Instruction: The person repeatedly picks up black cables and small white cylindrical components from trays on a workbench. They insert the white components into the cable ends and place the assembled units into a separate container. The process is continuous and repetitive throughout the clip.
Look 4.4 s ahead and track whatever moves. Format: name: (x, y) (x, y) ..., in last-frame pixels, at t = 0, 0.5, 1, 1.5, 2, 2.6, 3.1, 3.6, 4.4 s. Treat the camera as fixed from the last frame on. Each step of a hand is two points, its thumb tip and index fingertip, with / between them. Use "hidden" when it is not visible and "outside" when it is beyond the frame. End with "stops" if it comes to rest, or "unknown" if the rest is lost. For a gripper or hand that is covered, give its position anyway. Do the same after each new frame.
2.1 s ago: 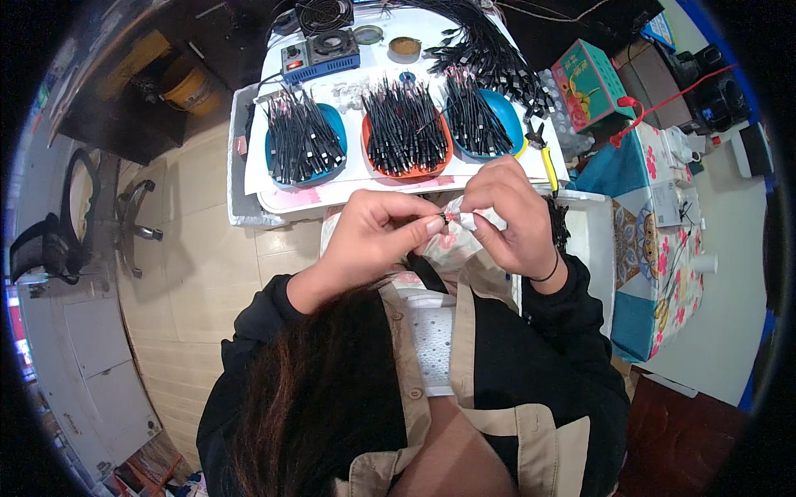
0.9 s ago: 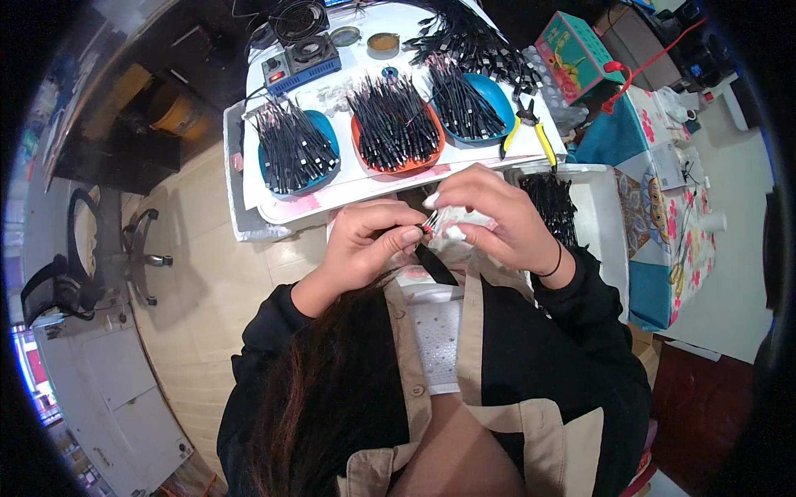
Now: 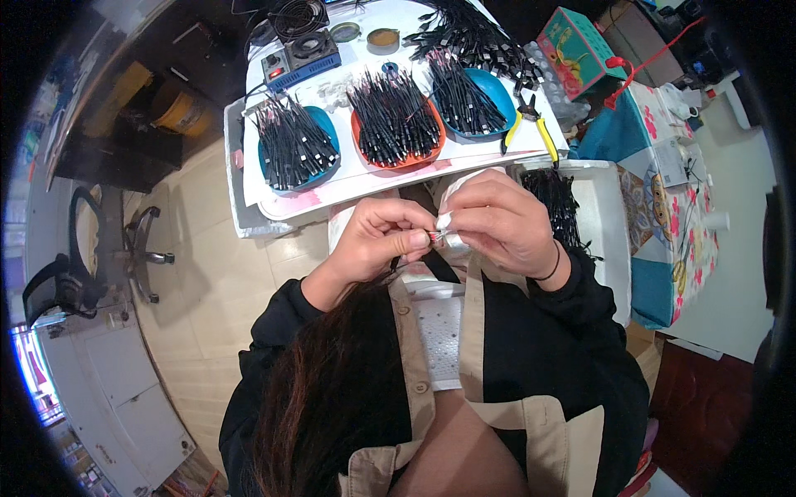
long black multi-head cable assembly: (432, 236) (444, 234) (438, 234) (444, 250) (424, 227) (428, 199) (423, 171) (343, 148) (319, 134)
left hand: (424, 239)/(435, 236) (423, 237)/(438, 226) (430, 236)/(440, 227) (423, 252)/(432, 245) (408, 225)/(423, 215) (420, 205)/(429, 195) (416, 177)/(422, 163) (366, 37)/(366, 31) (369, 51)/(372, 46)
right hand: (455, 237)/(450, 218) (457, 231)/(446, 229) (462, 236)/(461, 223) (456, 244)/(449, 252) (446, 224)/(439, 212) (453, 203)/(449, 187) (456, 172)/(458, 154) (460, 209)/(459, 199) (460, 214)/(459, 202)

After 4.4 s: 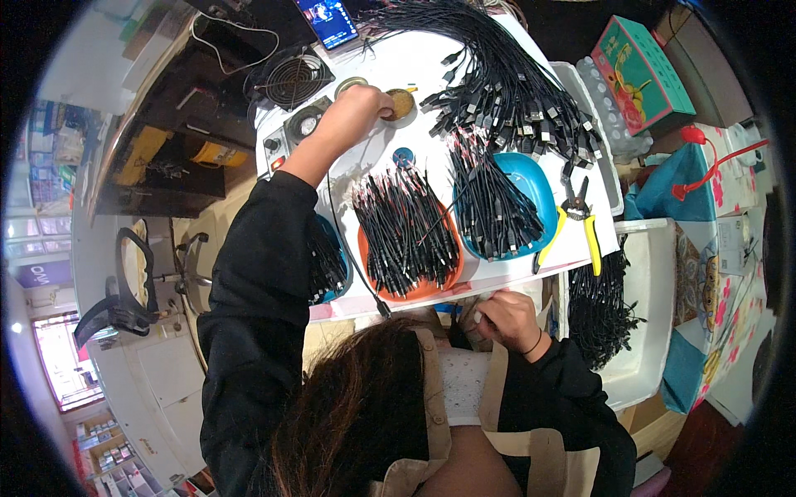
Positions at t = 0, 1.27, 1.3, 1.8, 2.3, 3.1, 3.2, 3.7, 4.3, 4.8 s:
long black multi-head cable assembly: (337, 224) (341, 220) (341, 220) (337, 218) (326, 245) (623, 418) (637, 438) (621, 271) hidden hidden
left hand: (384, 113)/(388, 106) (299, 128)/(299, 122) (299, 128)/(300, 121) (300, 126)/(299, 120) (279, 163)/(273, 156) (555, 469)/(610, 380) (554, 427)/(589, 355) (484, 349)/(490, 342) (451, 330)/(459, 322) (310, 238)/(302, 242)
right hand: (484, 316)/(482, 309) (479, 310)/(481, 307) (479, 310)/(481, 307) (481, 311)/(483, 306) (482, 316)/(480, 310) (622, 430)/(597, 403) (675, 432)/(662, 416) (631, 272)/(633, 269) (632, 254)/(632, 247) (562, 273)/(558, 260)

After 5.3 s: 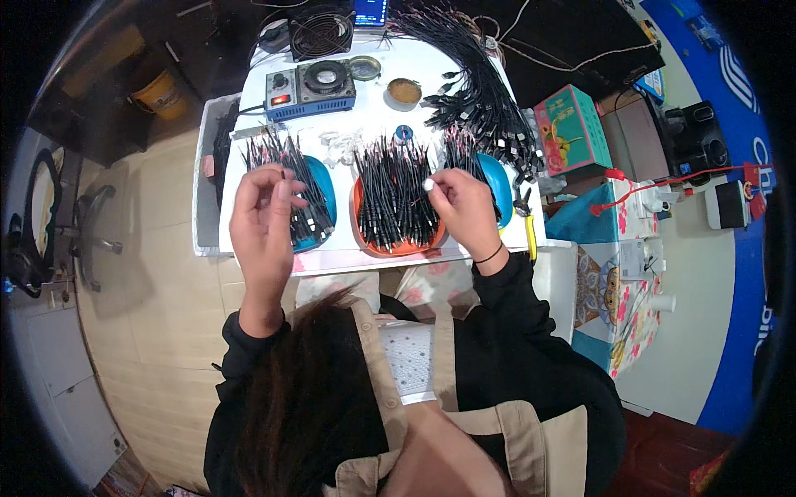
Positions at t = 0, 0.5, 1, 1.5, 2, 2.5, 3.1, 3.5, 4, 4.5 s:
short black connector cable: (281, 186) (345, 248) (357, 247) (402, 277) (406, 288) (399, 300) (405, 272) (372, 262) (392, 254) (402, 275)
short black connector cable: hidden (403, 192) (413, 219) (406, 284) (412, 291) (404, 303) (409, 273) (374, 263) (400, 257) (407, 277)
short black connector cable: hidden hidden hidden hidden hidden hidden hidden (451, 179) (431, 250) (418, 264)
left hand: (287, 183)/(287, 180) (350, 209)/(360, 210) (358, 207)/(370, 206) (396, 246)/(407, 238) (408, 263)/(420, 257) (403, 278)/(417, 282) (407, 266)/(415, 256) (376, 233)/(387, 230) (400, 228)/(410, 217) (411, 256)/(419, 242)
right hand: (432, 188)/(433, 181) (403, 186)/(416, 192) (415, 203)/(418, 201) (426, 272)/(428, 265) (427, 263)/(430, 255) (431, 271)/(423, 253) (430, 231)/(426, 214) (446, 185)/(440, 183) (433, 239)/(435, 203) (444, 250)/(447, 233)

